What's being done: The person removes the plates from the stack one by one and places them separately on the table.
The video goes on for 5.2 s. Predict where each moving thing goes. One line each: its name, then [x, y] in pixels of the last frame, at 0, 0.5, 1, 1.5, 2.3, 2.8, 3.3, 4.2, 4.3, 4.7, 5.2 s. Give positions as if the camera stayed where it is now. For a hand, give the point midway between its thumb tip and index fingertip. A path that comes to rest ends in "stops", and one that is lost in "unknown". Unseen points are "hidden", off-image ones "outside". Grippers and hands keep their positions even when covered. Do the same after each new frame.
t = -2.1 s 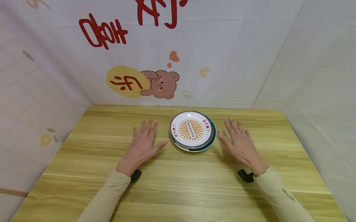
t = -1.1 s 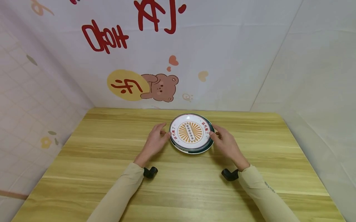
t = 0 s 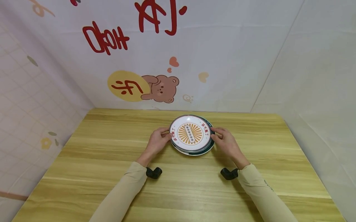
white plate with orange sunburst: [190, 133] [188, 133] [185, 133] [183, 132] [168, 131] [157, 131] [148, 133] [144, 137] stops
left hand: [172, 132] [170, 133] [167, 132] [163, 132] [147, 132] [135, 132] [127, 134] stops

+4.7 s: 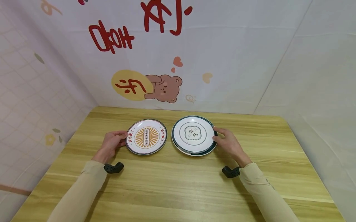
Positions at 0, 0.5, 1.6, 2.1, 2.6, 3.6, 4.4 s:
white plate with flower emblem: [192, 133] [192, 133] [192, 133] [193, 133] [192, 133] [188, 134] [179, 131]
left hand: [127, 133] [128, 133] [144, 127] [168, 133] [171, 134] [170, 134] [158, 132]

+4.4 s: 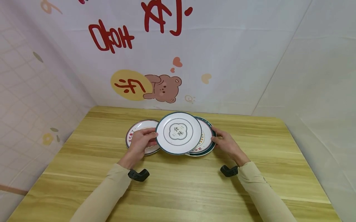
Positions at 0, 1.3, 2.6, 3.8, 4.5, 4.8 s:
white plate with flower emblem: [178, 131] [145, 129] [117, 131] [105, 134] stops
left hand: [157, 132] [123, 129] [95, 132] [82, 138] stops

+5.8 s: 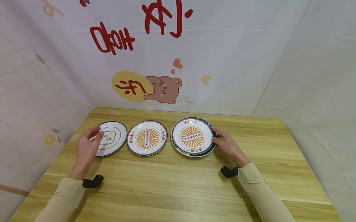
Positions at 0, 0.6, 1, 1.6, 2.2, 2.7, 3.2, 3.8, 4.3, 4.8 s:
white plate with orange sunburst: [192, 137] [192, 137] [192, 137] [192, 137] [190, 140] [189, 141] [183, 143] [169, 147] [151, 151] [137, 156]
left hand: [99, 130] [149, 134] [167, 137] [168, 138] [170, 139] [171, 139] [163, 140] [147, 144] [128, 147] [116, 150]

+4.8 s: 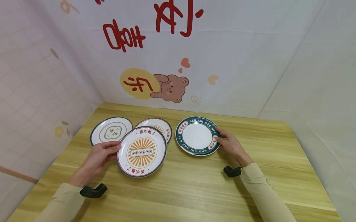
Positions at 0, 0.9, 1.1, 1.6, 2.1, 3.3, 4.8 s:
white plate with orange sunburst: [142, 152] [114, 166] [109, 168] [99, 172] [92, 178] stops
left hand: [122, 145] [92, 158] [88, 160] [79, 162] [74, 165] [78, 152] [160, 134]

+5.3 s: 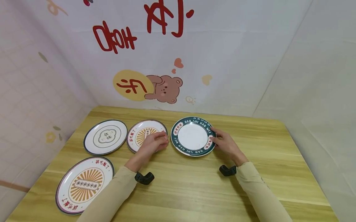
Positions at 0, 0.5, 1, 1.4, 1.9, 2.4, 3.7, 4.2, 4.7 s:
green-rimmed HAO SHI HAO WEI plate: [192, 137] [192, 137] [190, 138] [189, 139] [187, 142] [184, 143] [160, 168] [150, 176] [142, 182]
left hand: [167, 136] [169, 135] [170, 136] [171, 138] [168, 139] [164, 137] [141, 152] [134, 158] [129, 161]

